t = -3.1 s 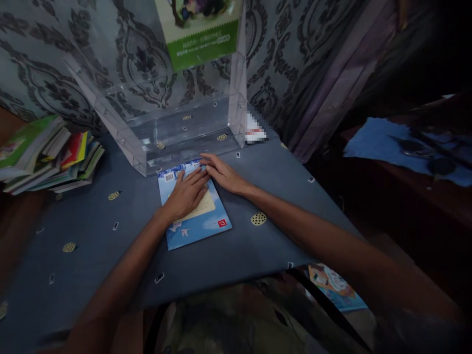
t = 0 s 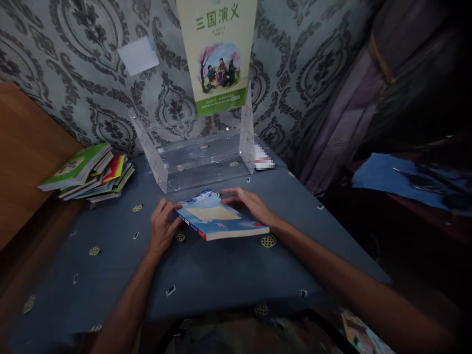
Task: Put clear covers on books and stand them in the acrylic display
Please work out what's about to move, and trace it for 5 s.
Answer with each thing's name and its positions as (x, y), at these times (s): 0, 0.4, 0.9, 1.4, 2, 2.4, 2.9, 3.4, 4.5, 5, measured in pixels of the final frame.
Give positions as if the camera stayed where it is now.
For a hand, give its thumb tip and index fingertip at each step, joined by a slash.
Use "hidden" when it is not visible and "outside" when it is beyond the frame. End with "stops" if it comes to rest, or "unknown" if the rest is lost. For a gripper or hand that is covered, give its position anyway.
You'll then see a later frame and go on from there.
blue fairy tale book: (216, 214) (207, 189) (205, 209) (210, 217) (207, 216) stops
left hand: (183, 210)/(182, 209) (175, 203)/(175, 216) (181, 208)/(175, 196) (188, 220)/(185, 207) (185, 214)/(188, 207) (184, 197)/(188, 193) (181, 197)/(187, 194) (179, 197)/(185, 190) (204, 198)/(209, 192) (237, 254)/(244, 236)
right hand: (234, 187)/(220, 194) (250, 180)/(226, 193) (223, 209)/(219, 212) (221, 213)/(219, 203) (219, 213)/(215, 197) (218, 214)/(215, 199) (199, 207)/(190, 202) (205, 195)/(199, 189) (221, 187)/(211, 184) (223, 187)/(212, 183)

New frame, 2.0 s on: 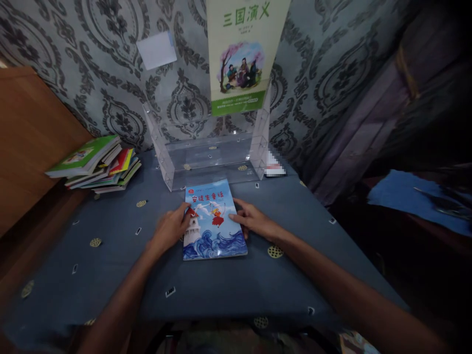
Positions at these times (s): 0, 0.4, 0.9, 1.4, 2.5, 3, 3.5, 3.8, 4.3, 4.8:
left hand: (189, 214)/(192, 207) (189, 197)/(194, 193) (186, 196)/(193, 194) (184, 196)/(191, 190) (210, 200)/(215, 194) (242, 261)/(249, 243) (241, 257)/(246, 244) (242, 257)/(248, 237) (217, 251)/(241, 255) (195, 260)/(216, 256)
right hand: (226, 217)/(222, 200) (225, 218)/(222, 202) (205, 208)/(196, 202) (211, 197)/(205, 190) (228, 190)/(218, 186) stops

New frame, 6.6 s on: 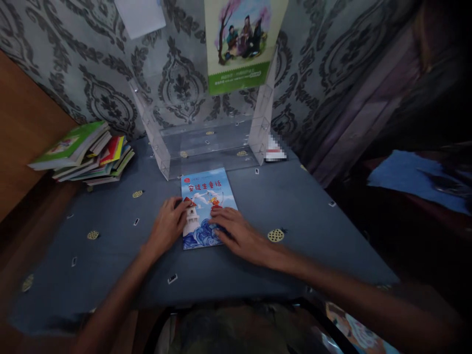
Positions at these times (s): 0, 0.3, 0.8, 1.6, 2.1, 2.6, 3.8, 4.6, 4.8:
blue fairy tale book: (209, 206) (211, 207) (213, 207) (210, 204) (194, 218) (188, 217) (190, 212) (193, 219) (198, 213)
left hand: (186, 210)/(192, 202) (187, 189)/(190, 180) (189, 188)/(187, 186) (186, 187)/(184, 185) (184, 186)/(186, 185) (207, 202)/(207, 197) (217, 217)/(216, 207) (179, 208)/(176, 203) (180, 208)/(178, 206)
right hand: (217, 229)/(206, 222) (221, 194)/(214, 186) (222, 195)/(214, 185) (226, 187)/(221, 178) (226, 187)/(221, 180) (227, 189)/(219, 186) (231, 186)/(220, 183) (224, 193)/(216, 190) (219, 187)/(211, 185)

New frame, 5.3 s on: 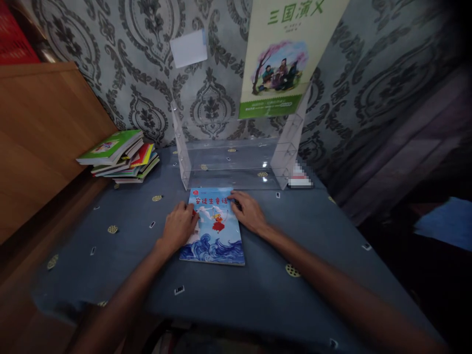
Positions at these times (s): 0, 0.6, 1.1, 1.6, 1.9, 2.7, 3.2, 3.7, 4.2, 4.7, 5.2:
left hand: (196, 213)/(194, 211) (192, 197)/(198, 192) stops
right hand: (232, 204)/(224, 199) (233, 203)/(226, 197) (232, 205)/(225, 198) (228, 210)/(224, 199) (226, 212)/(224, 200) (225, 212)/(224, 200) (226, 213)/(224, 200) (226, 214)/(223, 201) (225, 219)/(223, 202) (229, 247)/(225, 211) (236, 266)/(223, 215)

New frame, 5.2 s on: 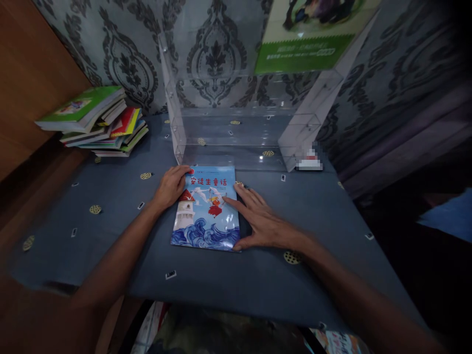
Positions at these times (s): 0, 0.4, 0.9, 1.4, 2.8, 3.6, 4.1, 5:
left hand: (185, 175)/(193, 172) (184, 176)/(193, 172) (184, 183)/(189, 175) (178, 183)/(178, 176) (185, 186)/(185, 182) (217, 178)/(229, 171) (220, 177)/(232, 170) (208, 245)/(235, 249)

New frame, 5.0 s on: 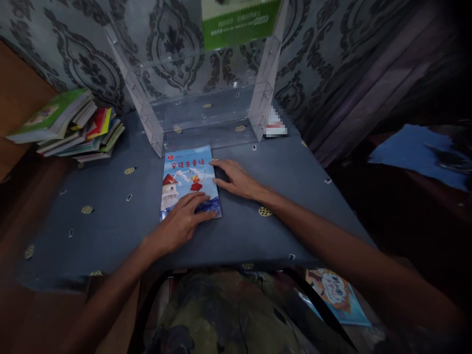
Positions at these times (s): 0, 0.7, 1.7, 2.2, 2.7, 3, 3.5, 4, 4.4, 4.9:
blue fairy tale book: (190, 182) (187, 184) (190, 184) (191, 186) (198, 181) (198, 183) (194, 191) (182, 194) (181, 188) (181, 187)
left hand: (194, 216)/(218, 215) (170, 231)/(188, 216) (170, 191)/(170, 179) (167, 172)/(165, 169) (170, 165)/(170, 163) (171, 164)/(171, 162) (175, 165)/(177, 163) (185, 165)/(189, 162) (217, 188)/(211, 184) (215, 185)/(211, 184)
right hand: (213, 180)/(207, 165) (194, 216)/(184, 203) (207, 195)/(202, 180) (205, 191)/(201, 175) unknown

